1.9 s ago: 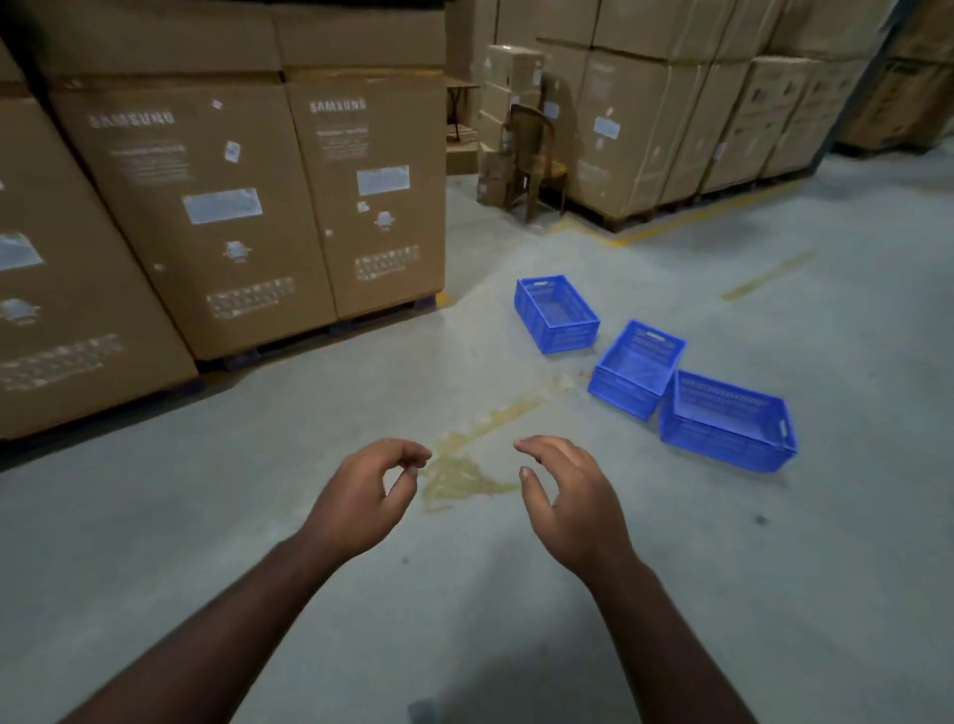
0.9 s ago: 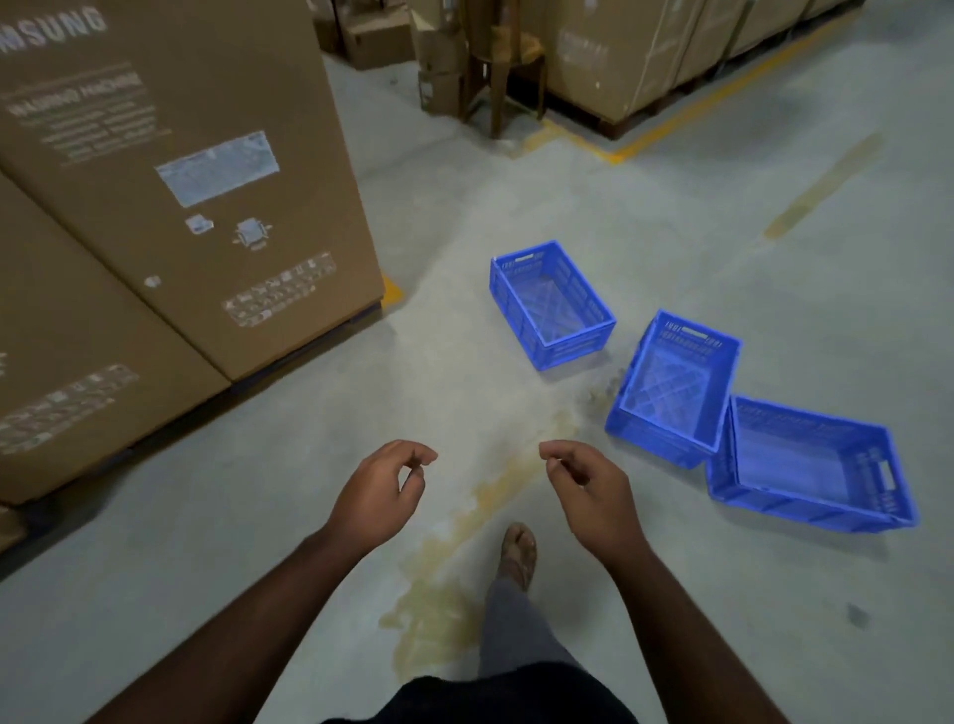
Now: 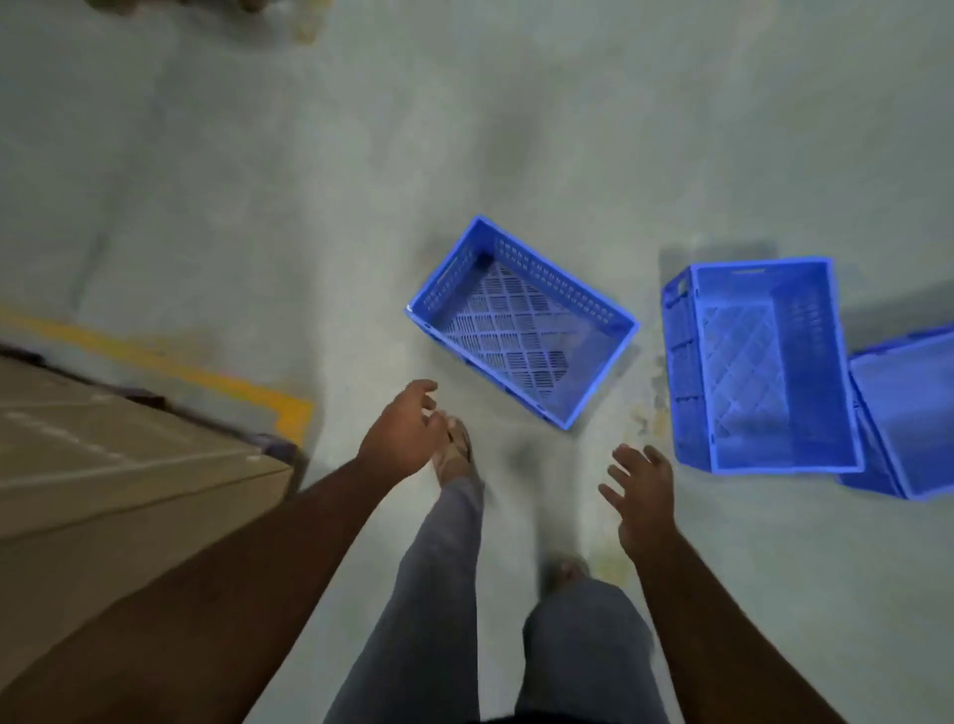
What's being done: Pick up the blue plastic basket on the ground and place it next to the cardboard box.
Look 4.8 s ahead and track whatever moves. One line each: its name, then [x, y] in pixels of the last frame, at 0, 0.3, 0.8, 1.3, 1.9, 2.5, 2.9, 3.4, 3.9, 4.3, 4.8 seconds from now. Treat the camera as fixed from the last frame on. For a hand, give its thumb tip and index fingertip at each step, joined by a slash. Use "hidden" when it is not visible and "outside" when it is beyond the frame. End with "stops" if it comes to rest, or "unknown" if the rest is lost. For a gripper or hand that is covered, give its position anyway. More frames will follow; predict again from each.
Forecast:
blue plastic basket with lattice bottom: [522, 322] [522, 319] [531, 327] [516, 350] [504, 469] outside outside outside outside outside outside
left hand: [440, 415]/[435, 390] [442, 335]/[430, 317] [426, 317]/[413, 301] [362, 397]/[354, 387] outside outside outside outside outside outside outside
right hand: [623, 455]/[640, 446] [529, 395]/[547, 388] [563, 397]/[591, 398] [638, 400]/[653, 394] [750, 496]/[769, 488] outside outside outside outside outside outside

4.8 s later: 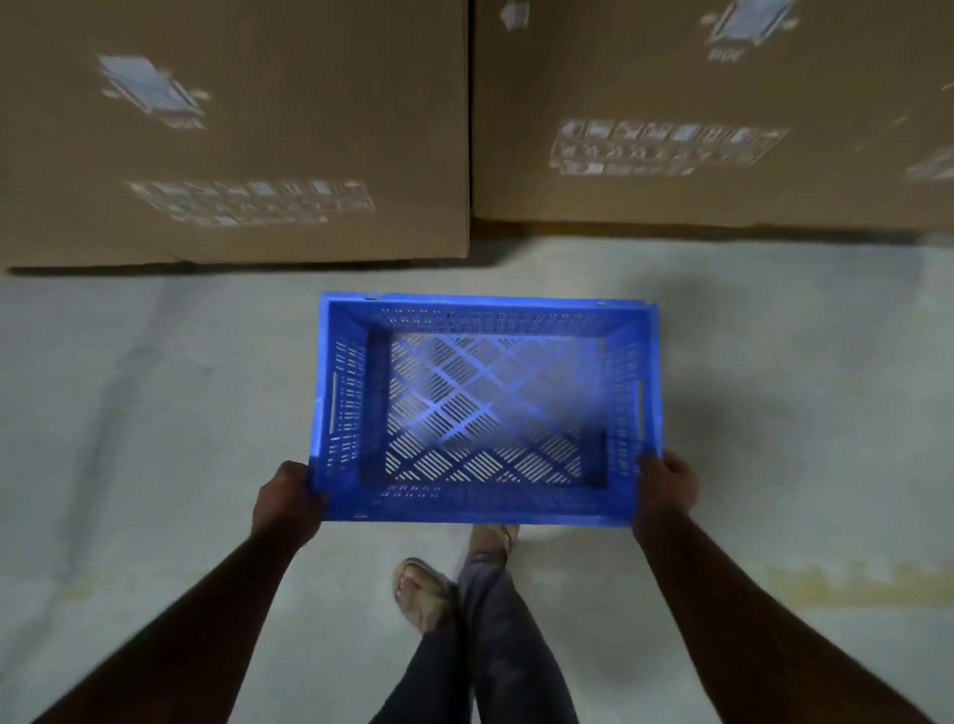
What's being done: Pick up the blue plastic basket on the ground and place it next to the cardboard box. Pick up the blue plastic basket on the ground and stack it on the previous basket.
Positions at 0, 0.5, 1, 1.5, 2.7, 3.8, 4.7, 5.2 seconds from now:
blue plastic basket with lattice bottom: [487, 409] [483, 378] [481, 362] [482, 361] [480, 376] stops
left hand: [322, 498]/[309, 483] [370, 440]/[362, 433] [372, 409]/[364, 391] [372, 412]/[363, 393] outside outside outside outside
right hand: [636, 460]/[634, 463] [584, 412]/[588, 411] [581, 420]/[595, 403] [587, 422]/[598, 402] outside outside outside outside

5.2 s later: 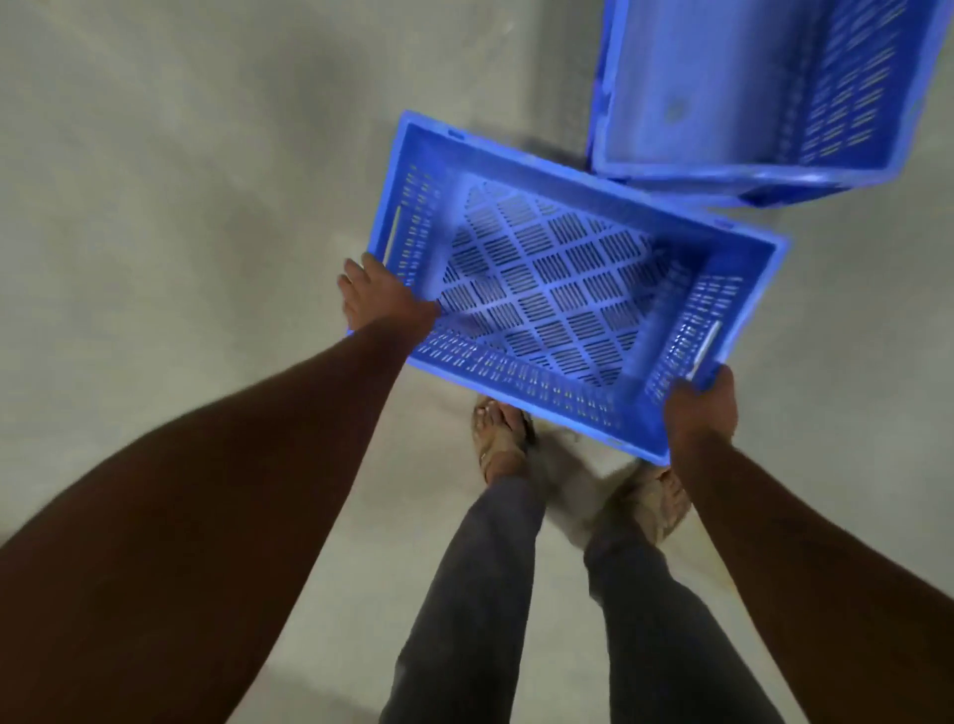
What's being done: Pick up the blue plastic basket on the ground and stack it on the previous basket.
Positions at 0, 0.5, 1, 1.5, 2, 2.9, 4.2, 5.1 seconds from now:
blue plastic basket with lattice bottom: [566, 287] [565, 312] [840, 575] hidden hidden hidden outside outside
left hand: [441, 305]/[363, 265] [377, 316]/[363, 305] [329, 577]/[313, 499] unknown
right hand: [678, 388]/[693, 378] [704, 392]/[721, 384] outside unknown

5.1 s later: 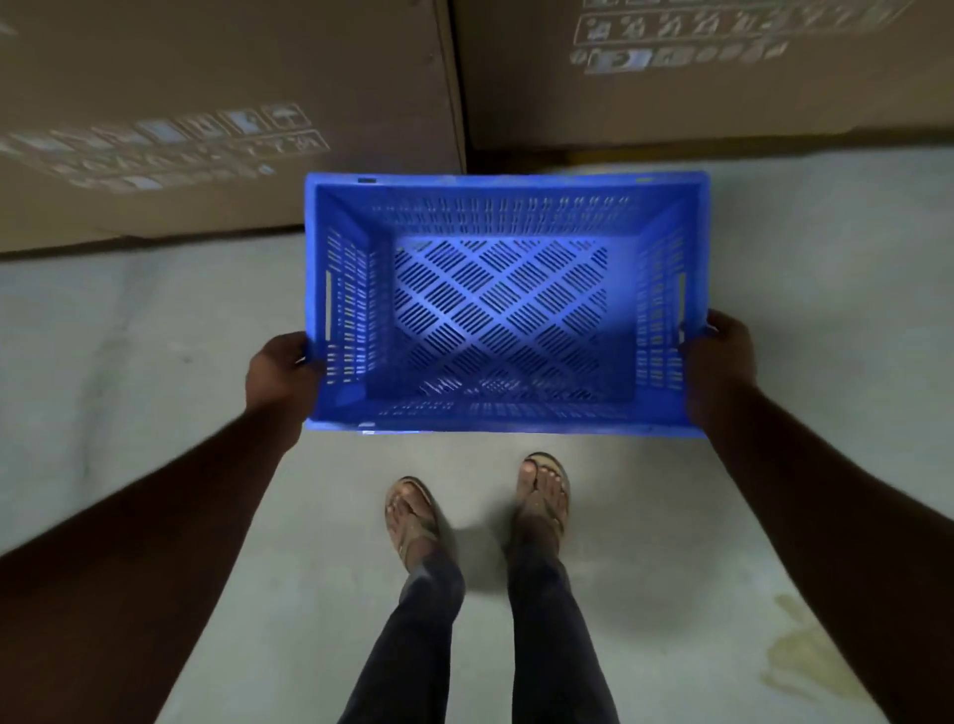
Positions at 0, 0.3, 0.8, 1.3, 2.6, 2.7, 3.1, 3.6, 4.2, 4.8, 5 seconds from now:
blue plastic basket with lattice bottom: [507, 305] [504, 275] [508, 333] [510, 326] [505, 338] [504, 338] [495, 336] stops
left hand: [319, 371]/[328, 339] [317, 351]/[311, 328] [323, 411]/[309, 396] [322, 411]/[326, 401] [326, 422]/[324, 411] [327, 422]/[323, 412] [328, 470]/[324, 445] outside unknown
right hand: [684, 355]/[684, 320] [668, 338]/[710, 287] [674, 441]/[705, 368] [672, 444]/[706, 372] [677, 444]/[717, 362] [678, 441]/[719, 361] [696, 441]/[705, 387] outside unknown

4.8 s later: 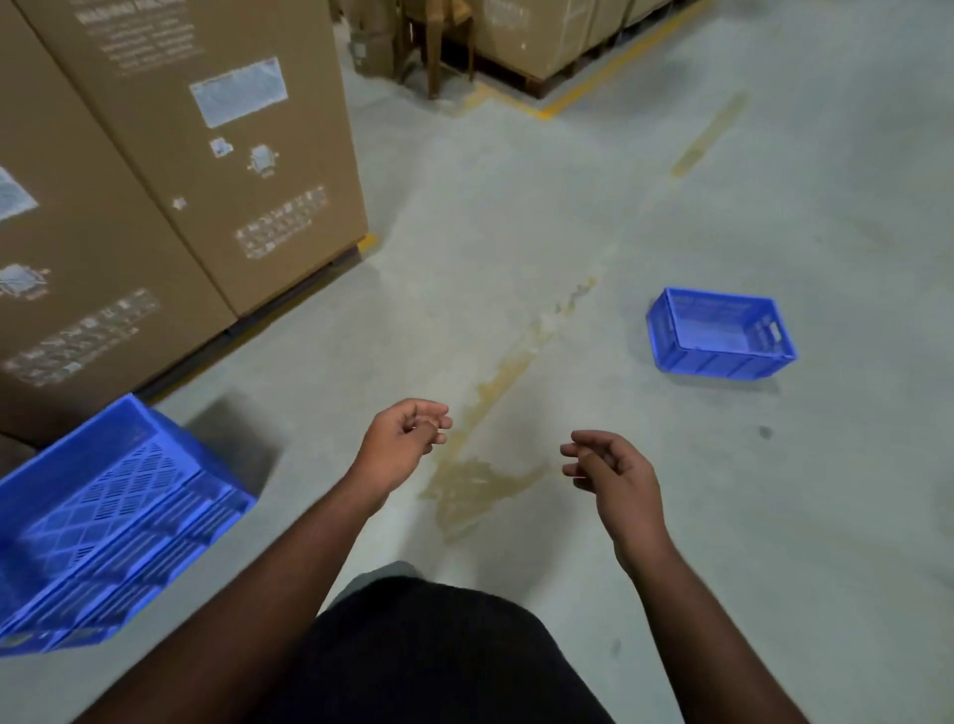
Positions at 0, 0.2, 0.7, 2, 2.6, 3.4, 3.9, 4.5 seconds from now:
blue plastic basket with solid bottom: [720, 334] [720, 334] [720, 334] [720, 334] [711, 336] [795, 264] [809, 267] [787, 414]
left hand: [428, 430]/[445, 419] [517, 393]/[531, 387] [649, 290]/[657, 289] [768, 271]/[762, 271] [695, 319]/[675, 315] [777, 258]/[766, 265] [844, 308]/[834, 323] [944, 584]/[920, 584]
right hand: [585, 457]/[574, 440] [651, 413]/[641, 396] [764, 330]/[757, 320] [818, 269]/[811, 269] [778, 337]/[786, 333] [898, 231]/[896, 232] [908, 195]/[906, 193] [857, 296]/[848, 290]

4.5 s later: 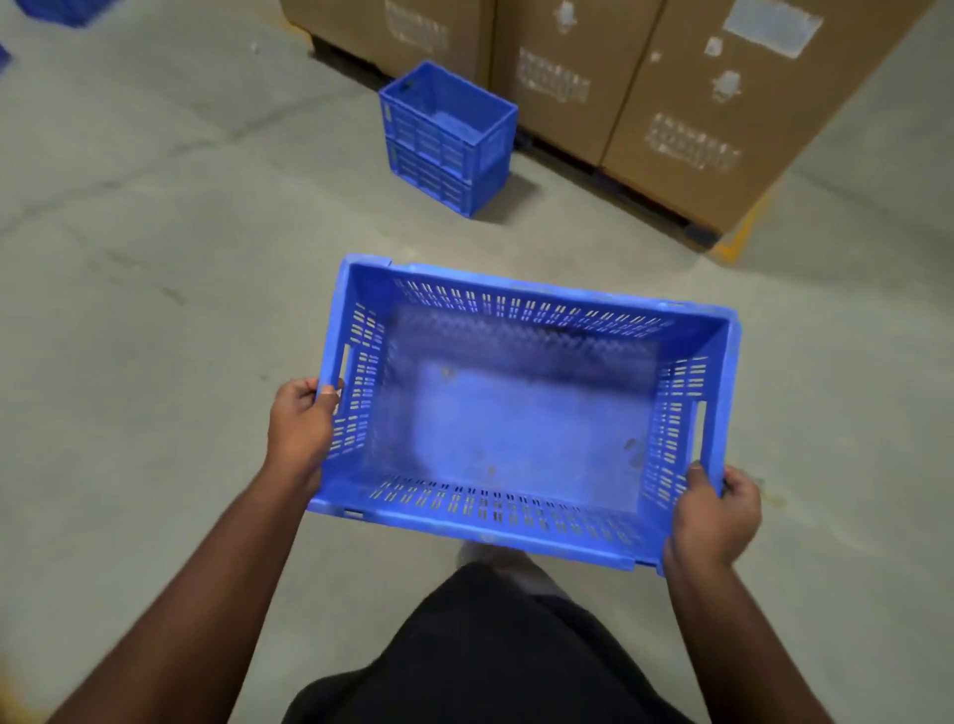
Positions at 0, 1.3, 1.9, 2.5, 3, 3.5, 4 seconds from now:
blue plastic basket with solid bottom: [525, 412] [328, 70] outside [445, 15] [461, 71] [460, 69] [452, 77]
left hand: [332, 387]/[337, 391] [193, 28]/[188, 16] outside outside [402, 22]/[410, 20] [395, 30]/[404, 20] [387, 36]/[397, 26]
right hand: [697, 466]/[709, 468] [404, 53]/[415, 62] outside [485, 9]/[490, 18] [498, 75]/[503, 83] [490, 81]/[512, 69] [483, 89]/[507, 78]

